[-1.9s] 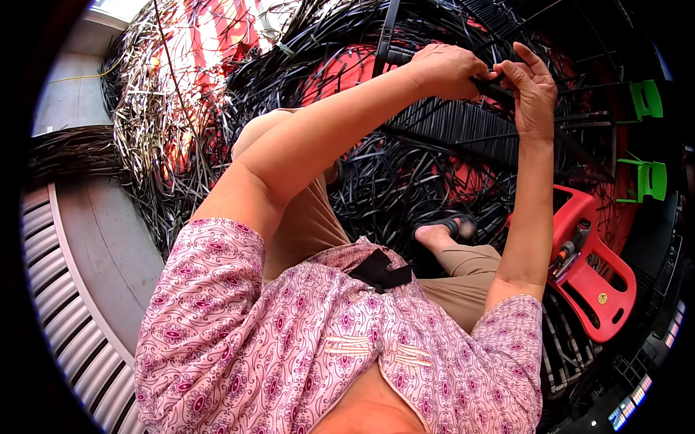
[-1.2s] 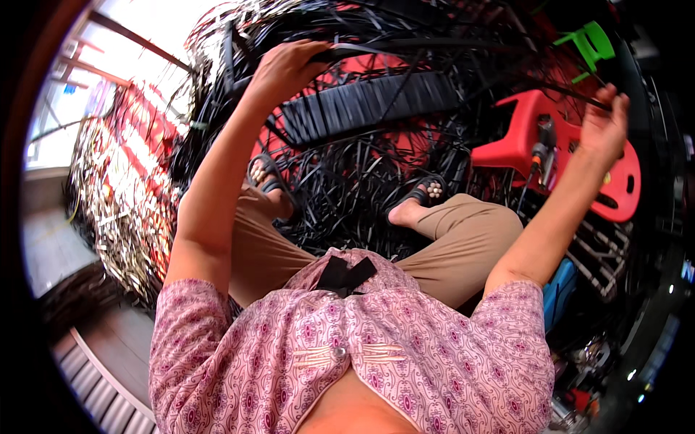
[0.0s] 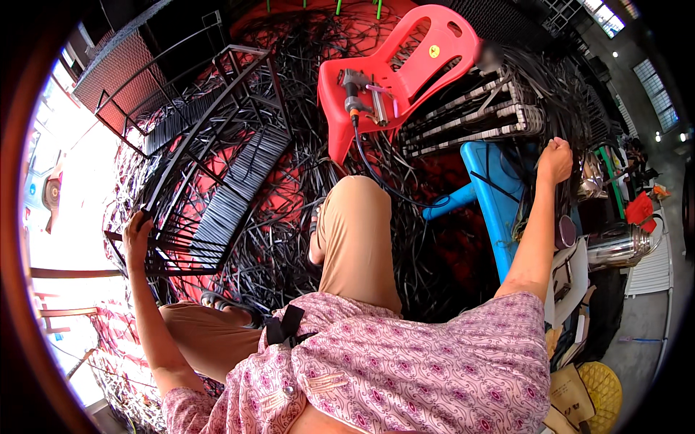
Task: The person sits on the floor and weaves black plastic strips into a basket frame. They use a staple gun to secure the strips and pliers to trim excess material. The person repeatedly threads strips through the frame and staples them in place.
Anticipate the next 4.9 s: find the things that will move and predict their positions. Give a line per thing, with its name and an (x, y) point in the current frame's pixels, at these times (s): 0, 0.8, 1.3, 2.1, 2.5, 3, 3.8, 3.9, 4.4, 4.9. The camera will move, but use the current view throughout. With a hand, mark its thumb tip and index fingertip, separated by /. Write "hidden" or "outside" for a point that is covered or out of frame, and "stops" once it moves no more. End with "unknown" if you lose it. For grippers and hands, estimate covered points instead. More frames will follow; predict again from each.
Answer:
black metal basket frame: (212, 174) (204, 180) (194, 205) (190, 233) (192, 233) (185, 221) (177, 219) stops
long black plastic strip: (548, 139) (476, 102) (274, 290) (277, 251) (259, 190) (229, 160) (223, 263) (225, 262) (150, 191) (142, 187)
left hand: (150, 222)/(144, 216) (146, 224)/(140, 215) (153, 219)/(145, 207) (153, 213)/(147, 202) (153, 213)/(144, 199) (153, 214)/(148, 200) (150, 203)/(152, 211) (151, 203)/(151, 213) (153, 206)/(150, 216) (159, 221)/(151, 208)
right hand: (551, 141)/(560, 139) (464, 109)/(468, 117) (237, 351)/(238, 347) (284, 259)/(279, 251) (261, 182)/(247, 158) (237, 180)/(249, 190) (231, 272)/(246, 278) (232, 274)/(248, 278) (141, 181)/(142, 167) (129, 170)/(128, 175)

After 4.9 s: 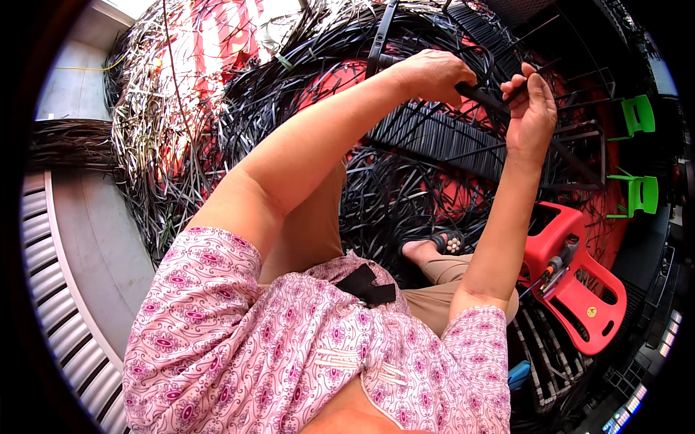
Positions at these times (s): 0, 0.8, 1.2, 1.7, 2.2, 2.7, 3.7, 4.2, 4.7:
black metal basket frame: (467, 132) (461, 126) (465, 112) (466, 109) (468, 108) (464, 106) (476, 107) (470, 103) (469, 98)
long black plastic strip: (513, 93) (479, 97) (498, 62) (488, 38) (490, 40) (486, 45) (486, 45) (496, 58) (474, 58)
left hand: (457, 105)/(466, 85) (464, 86)/(473, 71) (471, 63)/(478, 46) (486, 66)/(464, 52) (481, 69)/(469, 48) (481, 58)/(465, 58) (470, 72)/(464, 57) (479, 63)/(476, 47) (474, 54)/(477, 40)
right hand: (537, 76)/(524, 67) (480, 102)/(474, 97) (509, 50)/(510, 53) (494, 23)/(488, 28) (495, 22)/(491, 28) (491, 27)/(485, 33) (493, 30)/(486, 35) (506, 66)/(502, 61) (474, 62)/(460, 74)

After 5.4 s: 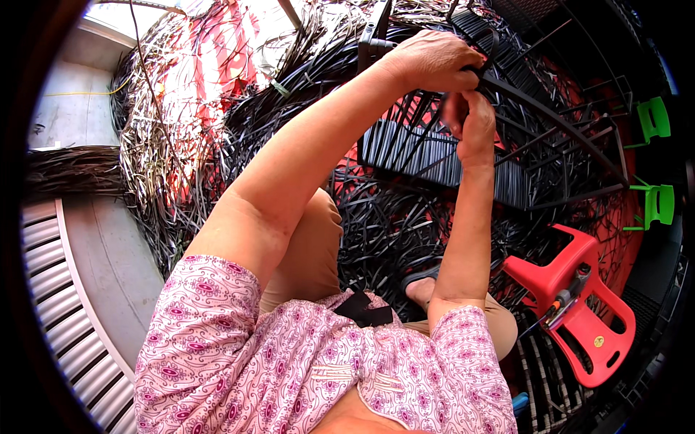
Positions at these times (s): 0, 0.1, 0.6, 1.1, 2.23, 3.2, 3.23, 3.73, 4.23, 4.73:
black metal basket frame: (467, 139) (467, 139) (471, 136) (471, 135) (474, 133) (487, 144) (482, 140) (511, 160) (487, 149) (476, 145)
grey pneumatic staple gun: (569, 295) (569, 295) (569, 295) (569, 295) (569, 295) (569, 295) (569, 295) (582, 283) (577, 279) (595, 244)
long black plastic strip: (483, 65) (484, 66) (487, 57) (487, 57) (488, 54) (482, 72) (478, 72) (485, 55) (471, 57) (482, 67)
right hand: (468, 85)/(454, 102) (468, 85)/(454, 101) (474, 87)/(464, 97) (482, 85)/(468, 91) (480, 85)/(466, 91) (497, 104)/(489, 98) (504, 110)/(495, 105) (572, 279)/(581, 288) (574, 289)/(579, 286) (568, 254)/(576, 251)

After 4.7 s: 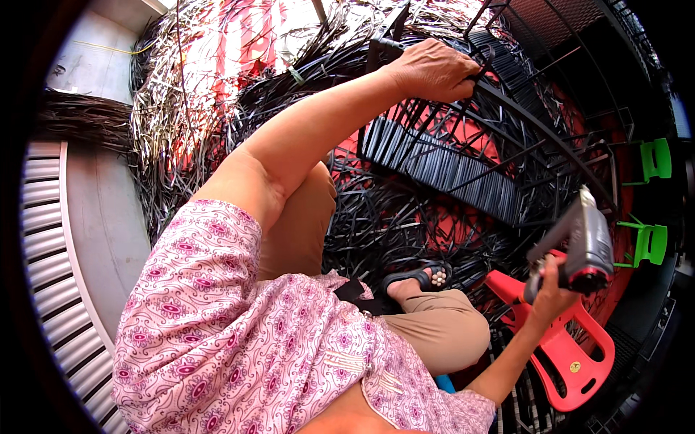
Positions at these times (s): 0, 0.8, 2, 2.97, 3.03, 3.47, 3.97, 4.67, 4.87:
black metal basket frame: (467, 141) (462, 136) (490, 156) (477, 149) (468, 145) (463, 146) (463, 149) (454, 133) (457, 130)
grey pneumatic staple gun: (576, 244) (465, 149) (571, 271) hidden hidden hidden (545, 307) stops
long black plastic strip: (480, 72) (482, 74) (469, 75) (550, 148) (533, 136) (488, 83) (595, 68) (534, 61) (513, 89)
left hand: (469, 86)/(467, 74) (469, 90)/(461, 79) (470, 97)/(463, 76) (469, 109)/(465, 86) (461, 109)/(457, 87) (467, 115)/(464, 96) (469, 115)/(474, 102) (473, 88)/(475, 73) (479, 84)/(481, 69)
right hand: (549, 261)/(558, 259) (462, 183)/(494, 153) (553, 273)/(563, 272) (604, 207)/(613, 200) (589, 164)/(593, 154) (470, 76)/(465, 74) unknown

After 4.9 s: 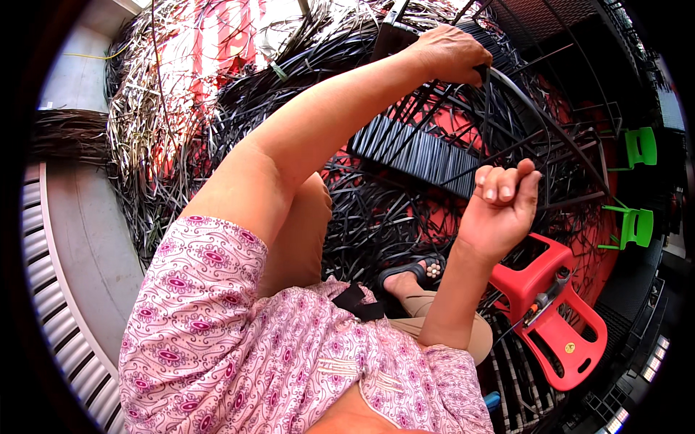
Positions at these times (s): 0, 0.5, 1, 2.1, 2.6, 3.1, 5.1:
black metal basket frame: (456, 130) (460, 132) (459, 143) (449, 181) (449, 178) (442, 143) (450, 112)
long black plastic strip: (519, 95) (476, 175) (436, 248) (467, 132) hidden hidden (434, 218)
left hand: (479, 84)/(480, 68) (493, 73)/(476, 63) (477, 95)/(471, 75) (452, 154)/(470, 111) (441, 151)/(481, 110) (433, 103)/(437, 72) (364, 93)/(361, 96)
right hand: (543, 178)/(526, 160) (455, 251)/(447, 251) (372, 265)/(359, 272) (459, 141)/(462, 125) (453, 140)/(457, 124) (499, 81)/(498, 77) (639, 172)/(635, 159)

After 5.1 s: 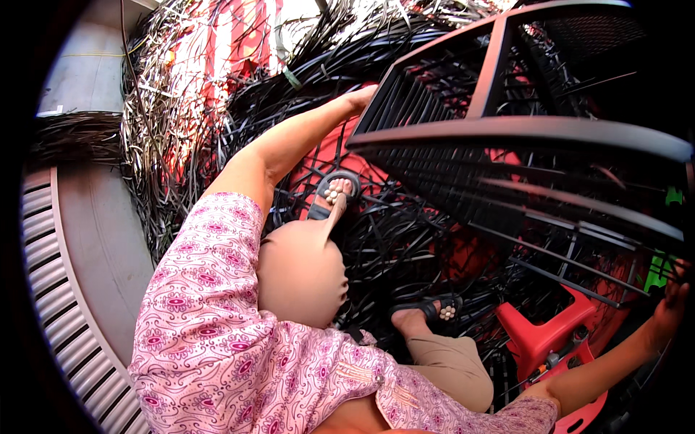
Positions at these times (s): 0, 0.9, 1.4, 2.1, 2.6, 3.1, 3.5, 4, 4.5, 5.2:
black metal basket frame: (500, 163) (455, 233) (431, 286) (394, 288) (395, 286) (392, 285) (394, 283) (394, 278) (395, 285) (406, 294)
second black plastic strip: hidden hidden hidden (403, 156) (399, 157) (403, 155) (422, 170) (449, 204) (451, 220) (445, 244)
left hand: (396, 111)/(392, 114) (427, 122)/(424, 119) (416, 157)/(415, 153) (388, 136)/(387, 132) (393, 133)/(389, 131) (391, 128)/(387, 127) (428, 162)/(424, 156) (424, 189)/(424, 188) (432, 214)/(423, 208) (480, 177)/(465, 184)

